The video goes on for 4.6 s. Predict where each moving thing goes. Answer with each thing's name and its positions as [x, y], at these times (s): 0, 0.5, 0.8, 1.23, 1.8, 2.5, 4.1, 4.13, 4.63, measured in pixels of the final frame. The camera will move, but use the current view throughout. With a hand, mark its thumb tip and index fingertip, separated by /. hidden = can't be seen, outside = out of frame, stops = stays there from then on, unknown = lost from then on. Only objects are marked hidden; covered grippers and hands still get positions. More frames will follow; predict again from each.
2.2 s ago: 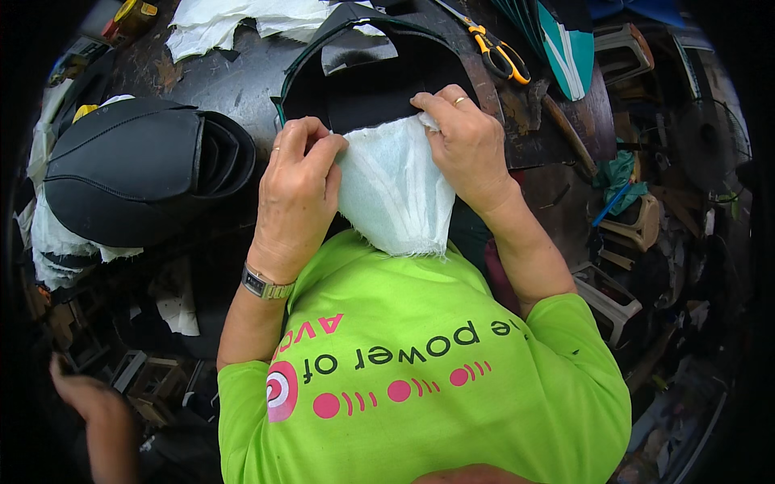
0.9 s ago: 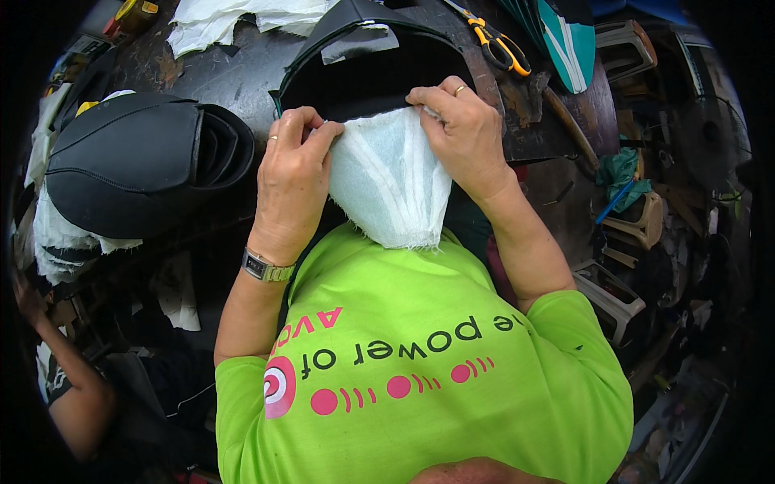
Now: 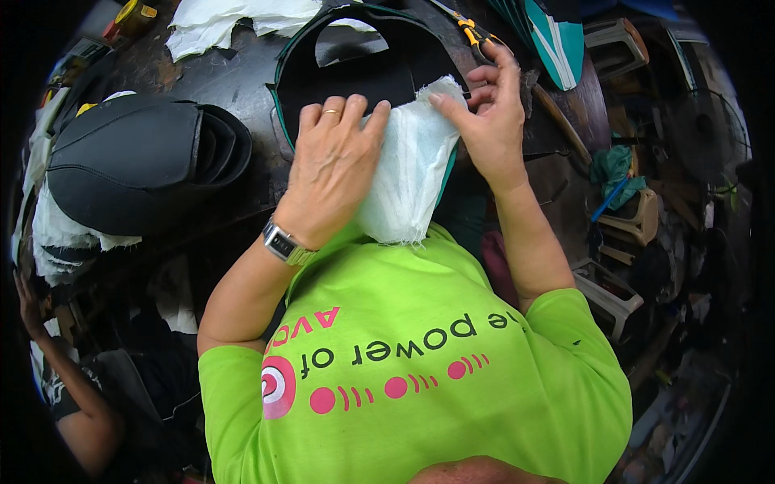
black shoe upper with teal inside: [373, 94] [330, 79] [341, 106] [331, 119] [379, 95] [377, 99] [393, 94] [393, 93] [400, 90]
white fabric lining piece: [406, 169] [290, 227] [311, 259] [344, 226] [383, 188] [384, 196] [410, 209] [410, 209] [417, 201]
left hand: [373, 139]/[383, 104] [368, 133]/[364, 95] [345, 151]/[351, 120] [346, 149]/[358, 120] [397, 132]/[384, 78] [396, 167]/[411, 122] [433, 181]/[450, 134] [434, 183]/[449, 134] [426, 199]/[456, 139]
right hand: [438, 98]/[466, 59] [341, 229]/[342, 154] [314, 231]/[301, 199] [318, 211]/[324, 115] [451, 84]/[465, 40] [468, 132]/[451, 119] [442, 113]/[439, 97] [443, 114]/[438, 99] [456, 158]/[445, 126]

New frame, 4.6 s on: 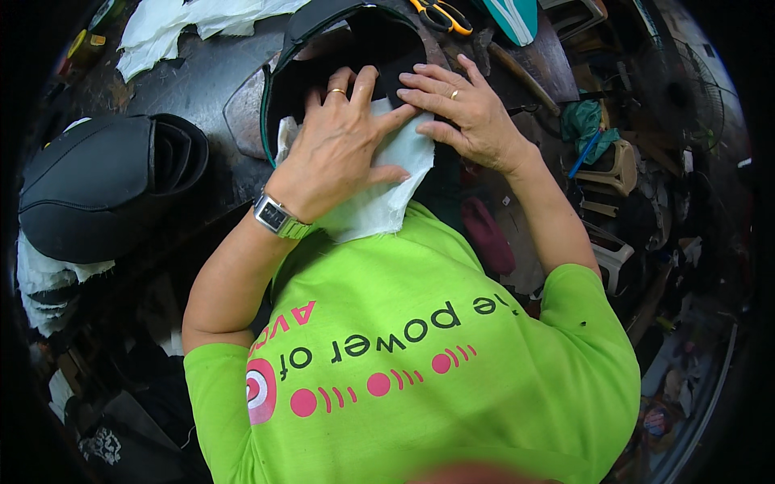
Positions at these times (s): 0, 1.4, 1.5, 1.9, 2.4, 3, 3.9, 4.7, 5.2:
black shoe upper with teal inside: [351, 67] [362, 53] [357, 55] [345, 60] [342, 63] [342, 65] [335, 70] [336, 66] [334, 63]
white fabric lining piece: [385, 175] [426, 90] [422, 90] [413, 92] [414, 92] [410, 91] [404, 88] [407, 98] [401, 99]
left hand: [395, 172]/[416, 106] [327, 113]/[319, 103] [320, 120]/[312, 109] [316, 139]/[308, 130] [316, 142]/[313, 130] [307, 146]/[322, 116] [328, 149]/[319, 138] [289, 103]/[284, 105] [313, 134]/[307, 104]
right hand: [419, 126]/[404, 95] [340, 144]/[343, 103] [344, 147]/[341, 116] [351, 137]/[337, 121] [337, 136]/[330, 122] [334, 154]/[331, 136] [347, 125]/[342, 111] [320, 172]/[314, 139] [341, 194]/[324, 159]

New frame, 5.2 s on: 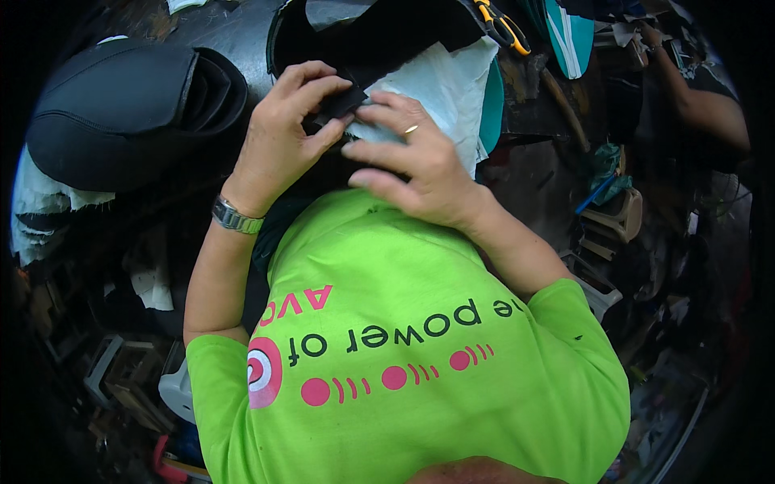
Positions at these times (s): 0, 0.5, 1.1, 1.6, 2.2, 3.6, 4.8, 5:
black shoe upper with teal inside: [381, 48] [382, 49] [405, 54] [416, 55] [400, 84] [384, 81] [401, 66] [401, 67]
white fabric lining piece: [438, 99] [429, 95] [450, 119] [463, 112] [438, 159] [403, 164] [412, 167] [416, 167]
wooden-handled hammer: [563, 106] [563, 106] [568, 75] [483, 124] [433, 65] [474, 102] [438, 104] [412, 122]
left hand: [343, 113]/[344, 82] [359, 170]/[362, 104] [344, 18]/outside [324, 54]/outside [382, 30]/outside [395, 10]/[396, 4] outside outside
right hand: [358, 179]/[350, 140] [449, 135]/[448, 111] [556, 93]/[562, 70] [439, 152]/[440, 100] [426, 97]/[427, 68] [465, 120]/[470, 91] [427, 132]/[422, 89] [416, 148]/[401, 120]

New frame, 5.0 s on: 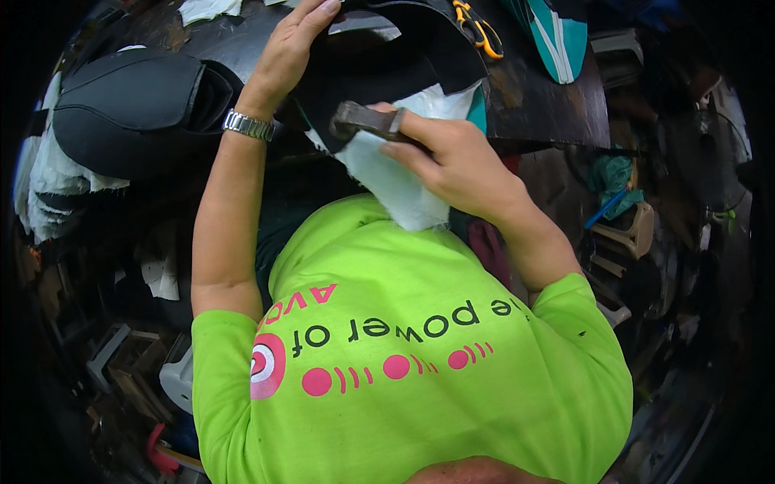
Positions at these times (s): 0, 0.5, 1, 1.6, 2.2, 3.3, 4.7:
black shoe upper with teal inside: [387, 75] [373, 67] [374, 83] [359, 87] [299, 191] [236, 302] [220, 299]
white fabric lining piece: [402, 169] [428, 95] [433, 103] [422, 80] hidden [197, 283] [200, 261]
wooden-handled hammer: [378, 123] [518, 93] [531, 78] hidden hidden hidden hidden
left hand: [331, 6]/outside [289, 51]/[272, 19] [312, 105]/[253, 54] [330, 184]/[294, 134] [300, 202]/[215, 168] [260, 319]/[229, 311] [158, 267]/[157, 266]
right hand: [395, 150]/[383, 124] [500, 119]/[505, 88] [520, 80]/[523, 58] [479, 34]/[481, 14] [494, 150]/[464, 94] [302, 255]/[287, 240] [306, 230]/[299, 213]

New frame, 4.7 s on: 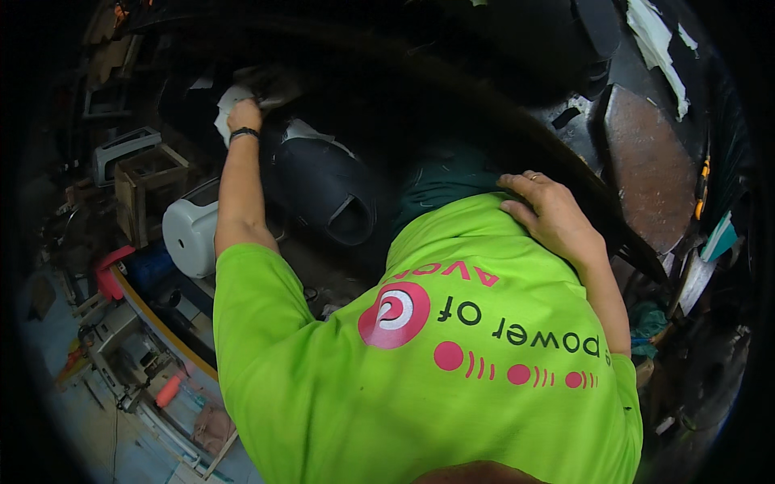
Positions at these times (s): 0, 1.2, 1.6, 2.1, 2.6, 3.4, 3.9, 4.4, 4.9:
black shoe upper with teal inside: [325, 184] [325, 184] [325, 184] [325, 184] [325, 184] [324, 178] [313, 157] [573, 300] [573, 300]
cream sheet with dark marks: [248, 99] [220, 120] [243, 119] [247, 118] [204, 126] [243, 142] stops
black shoe upper with teal inside and white seams: [722, 236] [722, 236] [722, 236] [722, 236] [722, 236] [722, 236] [722, 236] [722, 236] [732, 203]
left hand: [250, 103]/[249, 102] [209, 143]/[208, 141] [261, 137]/[256, 130] [261, 136]/[258, 120] [214, 134]/[223, 125] [324, 192]/[322, 152] [313, 165]/[316, 130] [529, 208]/[560, 178] [592, 218]/[634, 186]
right hand: [507, 204]/[505, 182] [506, 201]/[505, 180] [506, 200]/[505, 179] [504, 198]/[503, 177] [503, 197]/[502, 179] [500, 197]/[499, 179] [518, 208]/[517, 187] [712, 205]/[713, 201] [708, 202]/[714, 197]

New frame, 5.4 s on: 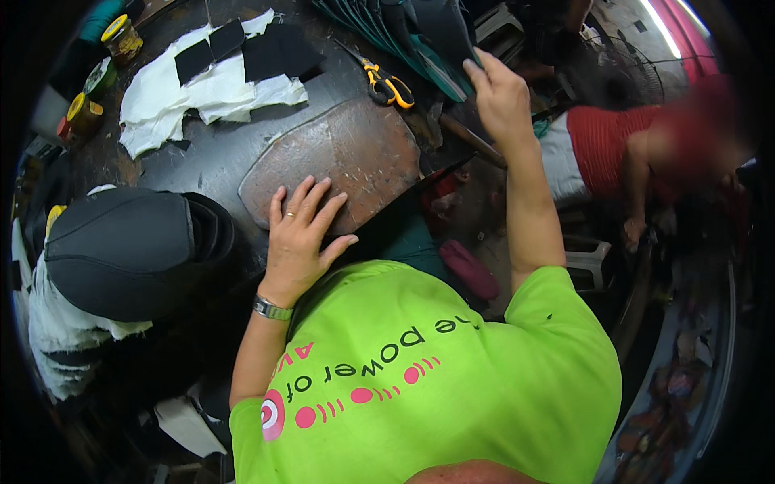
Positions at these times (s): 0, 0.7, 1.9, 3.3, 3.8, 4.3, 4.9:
orange and black scissors: [379, 80] [388, 85] [398, 172] [426, 190] [424, 193] [425, 207] [409, 210]
black shoe upper with teal inside and white seams: [446, 30] [343, 153] [336, 143] [332, 145] [333, 152] [341, 143] [333, 155]
left hand: [348, 239]/[341, 194] [280, 203]/[294, 178] [321, 210]/[326, 193] [358, 174]/[357, 165] [349, 220]/[362, 196] [322, 203]/[326, 194] [331, 204]/[316, 183]
right hand: [465, 65]/[469, 51] [411, 92]/[408, 81] [412, 209]/[393, 163] [433, 217]/[426, 188] [444, 224]/[428, 192] [453, 230]/[433, 202] [434, 229]/[411, 204]

